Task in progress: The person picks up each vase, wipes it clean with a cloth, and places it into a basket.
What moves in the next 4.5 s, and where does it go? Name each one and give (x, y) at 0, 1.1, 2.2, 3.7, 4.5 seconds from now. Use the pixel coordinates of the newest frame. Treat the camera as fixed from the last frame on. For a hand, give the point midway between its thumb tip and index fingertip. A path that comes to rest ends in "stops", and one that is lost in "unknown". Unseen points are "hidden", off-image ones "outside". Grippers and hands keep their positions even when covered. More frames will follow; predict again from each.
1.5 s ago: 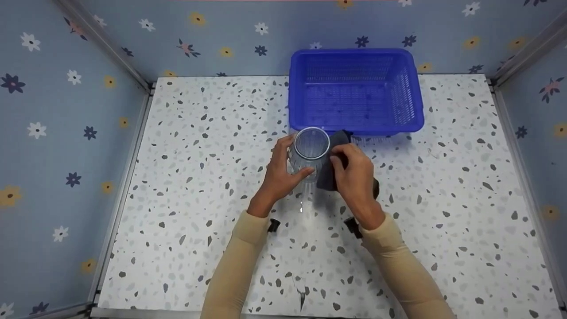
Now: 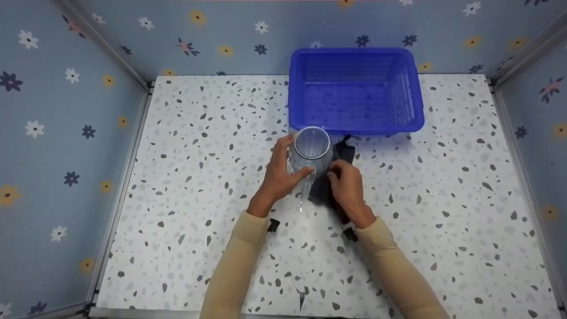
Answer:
dark gray cloth: (331, 179) (336, 165) (333, 176) (333, 164) (333, 170)
right hand: (323, 166) (328, 151) (326, 162) (326, 151) (326, 159)

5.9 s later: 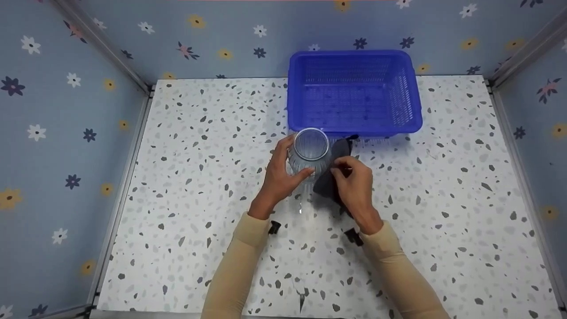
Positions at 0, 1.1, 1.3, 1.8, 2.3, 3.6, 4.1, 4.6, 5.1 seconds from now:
right hand: (327, 161) (326, 162) (324, 167) (321, 172) (325, 164) (327, 160) (322, 170) (324, 166) (325, 153)

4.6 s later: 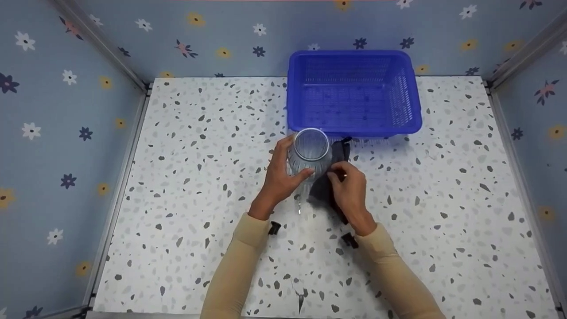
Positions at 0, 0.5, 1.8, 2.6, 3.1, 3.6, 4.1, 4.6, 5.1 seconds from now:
dark gray cloth: (330, 179) (334, 166) (331, 176) (329, 183) (334, 167) (335, 165) (332, 174) (329, 183) (330, 181)
right hand: (323, 166) (325, 153) (325, 165) (321, 169) (327, 154) (326, 152) (326, 162) (321, 169) (322, 167)

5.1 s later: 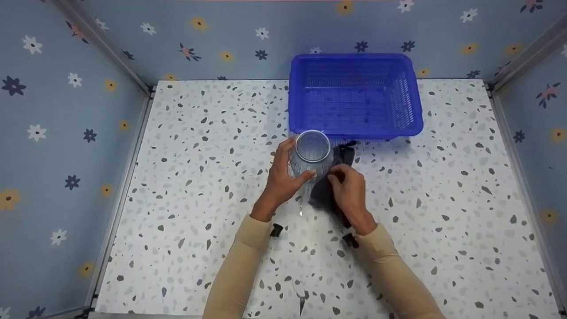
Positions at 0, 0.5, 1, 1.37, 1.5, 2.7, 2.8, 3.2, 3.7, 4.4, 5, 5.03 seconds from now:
dark gray cloth: (331, 183) (334, 174) (336, 168) (336, 168) (336, 170) (336, 169) (336, 168) (335, 174) (331, 183) (336, 170) (338, 178) (339, 178)
right hand: (324, 169) (328, 162) (327, 154) (327, 156) (328, 158) (327, 156) (326, 154) (328, 162) (324, 170) (327, 155) stops

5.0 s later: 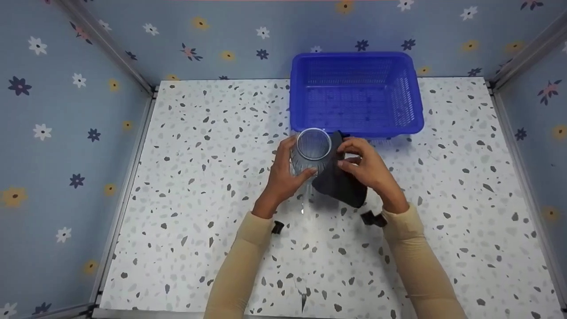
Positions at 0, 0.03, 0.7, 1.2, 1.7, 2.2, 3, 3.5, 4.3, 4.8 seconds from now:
dark gray cloth: (339, 175) (340, 176) (350, 173) (362, 184) (354, 189) (358, 215) (357, 213) (354, 214) (357, 215) (358, 217)
right hand: (332, 152) (332, 151) (357, 155) (372, 182) (358, 180) (357, 179) (359, 183) (357, 188) (375, 188) (358, 232)

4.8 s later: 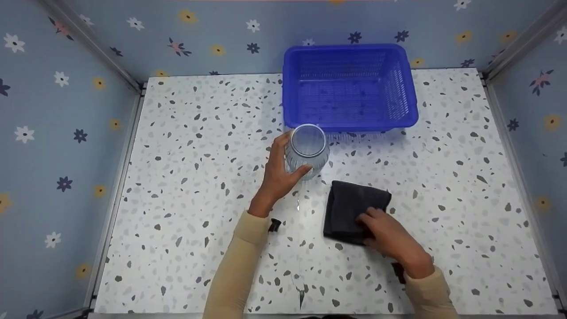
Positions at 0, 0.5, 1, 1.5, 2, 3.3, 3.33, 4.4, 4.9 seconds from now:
clear ribbed glass vase: (307, 153) (307, 153) (307, 153) (307, 152) (315, 142) (343, 89) (343, 90) (332, 102) (332, 106)
left hand: (296, 146) (297, 145) (299, 146) (302, 146) (309, 138) (337, 85) (337, 85) (345, 94) (349, 99)
right hand: (354, 227) (380, 144) (377, 123) stops

